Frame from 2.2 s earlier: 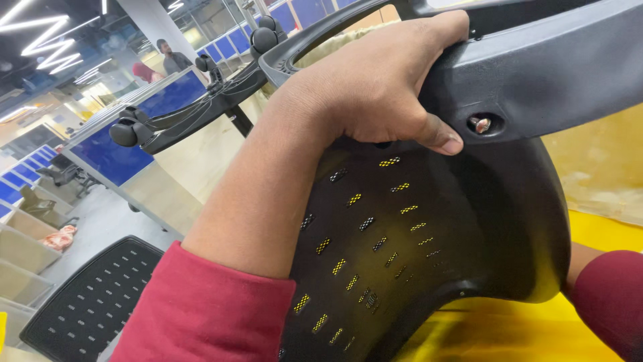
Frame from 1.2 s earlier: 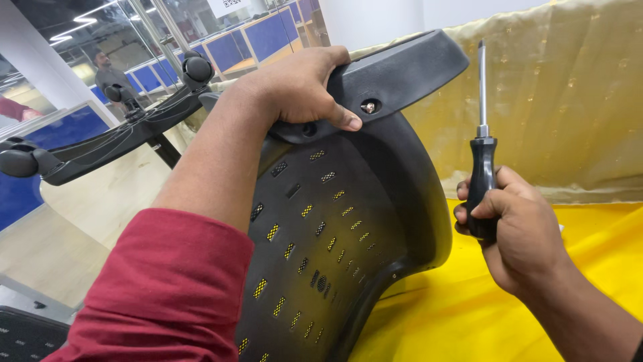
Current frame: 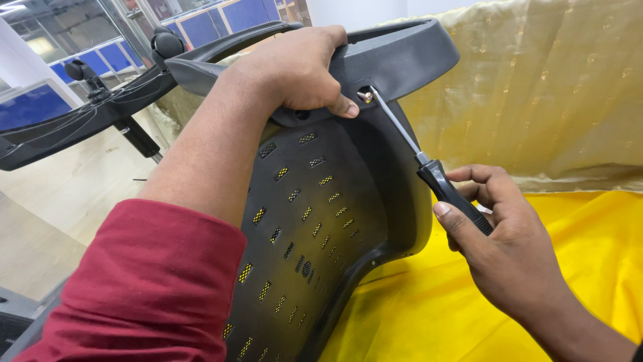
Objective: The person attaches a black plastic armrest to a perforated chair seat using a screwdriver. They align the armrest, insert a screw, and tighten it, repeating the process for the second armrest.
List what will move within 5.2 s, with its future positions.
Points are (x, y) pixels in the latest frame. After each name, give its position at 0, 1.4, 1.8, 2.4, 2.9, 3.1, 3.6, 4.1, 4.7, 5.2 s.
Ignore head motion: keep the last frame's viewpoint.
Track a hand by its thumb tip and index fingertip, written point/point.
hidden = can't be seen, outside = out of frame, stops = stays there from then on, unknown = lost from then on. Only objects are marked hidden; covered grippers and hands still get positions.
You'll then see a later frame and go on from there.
black perforated chair shell: (306, 221) (304, 231) (310, 227) (312, 228) (297, 232) (295, 235) (300, 240) (267, 268) (289, 252) (310, 244)
black plastic armrest: (357, 68) (371, 86) (379, 93) (383, 87) (381, 84) (380, 87) (384, 90) (369, 104) (379, 97) (396, 100)
black-handled screwdriver: (430, 171) (416, 164) (466, 208) (449, 249) (449, 249) (449, 249) hidden hidden hidden hidden
left hand: (346, 117)/(339, 44) (366, 116)/(332, 95) (368, 112)/(338, 95) (374, 117)/(339, 90) (371, 131)/(372, 51) (369, 135)/(374, 56) (385, 135)/(369, 51) (332, 250)/(306, 216) (320, 318)/(333, 336) (243, 351)/outside
right hand: (440, 213)/(448, 186) (392, 180)/(403, 179) (447, 221)/(458, 224) (462, 216)/(474, 201) (449, 69)/(451, 87) (429, 96)/(401, 85) (409, 103)/(412, 79) (402, 103)/(400, 95) (423, 95)/(425, 83) (445, 93)/(431, 86)

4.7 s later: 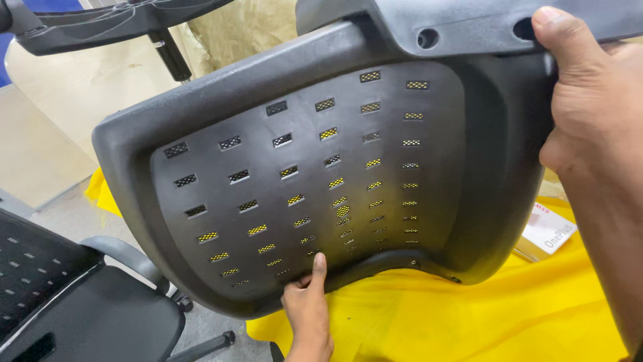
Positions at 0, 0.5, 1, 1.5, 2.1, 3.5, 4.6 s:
black perforated chair shell: (311, 181) (337, 177) (334, 173) (339, 159) (355, 156) (370, 190) (317, 250)
black plastic armrest: (482, 20) (503, 29) (510, 24) (493, 18) (487, 43) (515, 115) hidden
left hand: (317, 259)/(324, 280) (236, 264)/(229, 289) (194, 224)/(206, 242) (224, 151)/(226, 179) (258, 130)/(252, 156) (290, 152)/(282, 142) outside
right hand: (548, 24)/(550, 14) (580, 27)/(559, 19) (585, 22)/(547, 8) (547, 9)/(536, 17) (518, 27)/(515, 38) (462, 159)/(484, 145) (259, 351)/(261, 351)

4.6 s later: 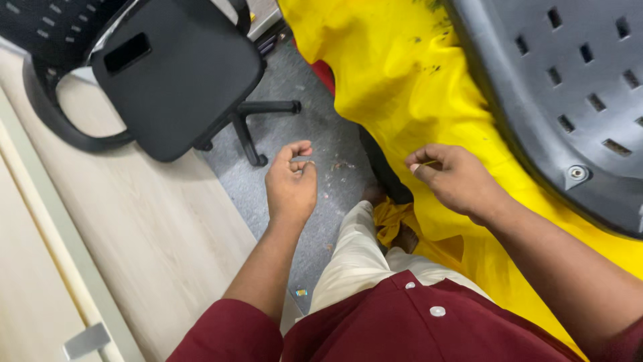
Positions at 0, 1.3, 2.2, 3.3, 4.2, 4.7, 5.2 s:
metal screw: hidden hidden (352, 220) hidden hidden (386, 138) (566, 115)
left hand: (310, 164)/(308, 143) (341, 205)/(337, 196) (342, 226)/(339, 215) (327, 216)/(338, 213) (337, 176)/(340, 174) (376, 147)/(380, 150) (430, 108)/(424, 106)
right hand: (413, 168)/(408, 166) (373, 208)/(370, 203) (355, 228)/(358, 212) (349, 224)/(352, 222) (347, 170)/(346, 178) (385, 135)/(381, 140) (558, 113)/(558, 107)

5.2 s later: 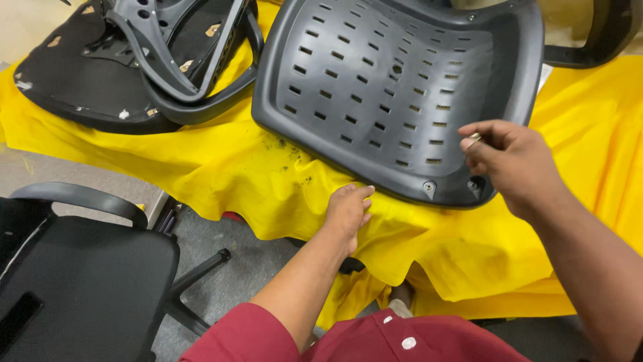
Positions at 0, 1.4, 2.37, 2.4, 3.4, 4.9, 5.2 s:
black perforated chair shell: (392, 85) (463, 13) (413, 1) (415, 0) (407, 14) outside outside
black plastic armrest: (593, 35) (593, 35) (593, 35) (593, 35) (593, 35) outside outside
metal screw: (472, 140) (530, 87) hidden hidden hidden hidden hidden
left hand: (372, 189)/(363, 189) (313, 102)/(317, 112) (257, 109)/(255, 120) (258, 108)/(254, 118) (259, 56)/(252, 80) (259, 74)/(245, 104) (263, 92)/(230, 110)
right hand: (467, 142)/(461, 138) (546, 60)/(526, 83) (467, 94)/(455, 112) (467, 95)/(456, 113) (506, 75)/(501, 91) (567, 24)/outside (546, 34)/outside

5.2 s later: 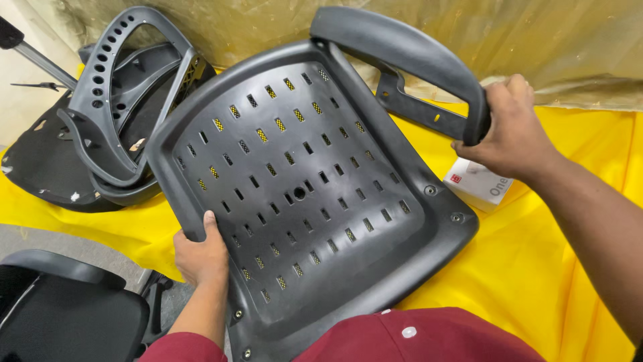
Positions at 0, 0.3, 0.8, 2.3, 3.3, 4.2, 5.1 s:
black perforated chair shell: (299, 191) (301, 228) (301, 228) (301, 228) (301, 228) (301, 228) (308, 222)
black plastic armrest: (422, 75) (414, 113) (395, 135) (441, 127) (388, 160) (384, 154) (443, 152)
metal screw: hidden (452, 107) (443, 163) (397, 160) (355, 172) hidden hidden
white OnePlus box: (480, 181) hidden hidden outside hidden hidden hidden
left hand: (210, 215)/(186, 231) (228, 213)/(188, 209) (408, 161)/(398, 165) (411, 112)/(403, 124) (379, 174)/(364, 162) (366, 187)/(360, 164) (398, 183)/(395, 150)
right hand: (454, 148)/(475, 97) (412, 165)/(430, 107) (402, 211)/(414, 155) outside (463, 184)/(457, 170) (424, 182)/(439, 155) (440, 146)/(450, 163)

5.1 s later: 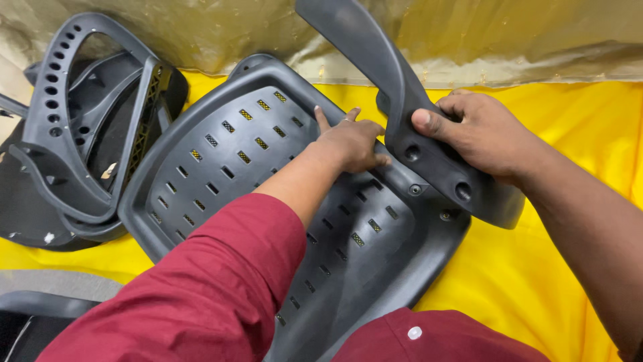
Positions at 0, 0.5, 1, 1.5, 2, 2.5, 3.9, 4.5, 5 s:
black perforated chair shell: (286, 206) (266, 211) (191, 232) (67, 328) outside (100, 347) (108, 331) (103, 331) outside
black plastic armrest: (417, 126) (443, 124) (445, 137) (422, 140) (413, 145) (416, 136) (409, 116) (410, 115) (416, 123)
left hand: (384, 164)/(378, 133) (364, 153)/(348, 117) (334, 132)/(306, 95) (327, 106)/(303, 72) (323, 119)/(305, 87) (366, 173)/(355, 156) (339, 97)/(315, 65) (333, 96)/(289, 44) (342, 112)/(299, 69)
right hand: (415, 121)/(429, 137) (451, 90)/(436, 128) (441, 88)/(434, 135) (405, 83)/(406, 127) (386, 102)/(399, 133) (388, 94)/(404, 123) (372, 72)/(392, 103) (379, 73)/(400, 100) (383, 78)/(399, 95)

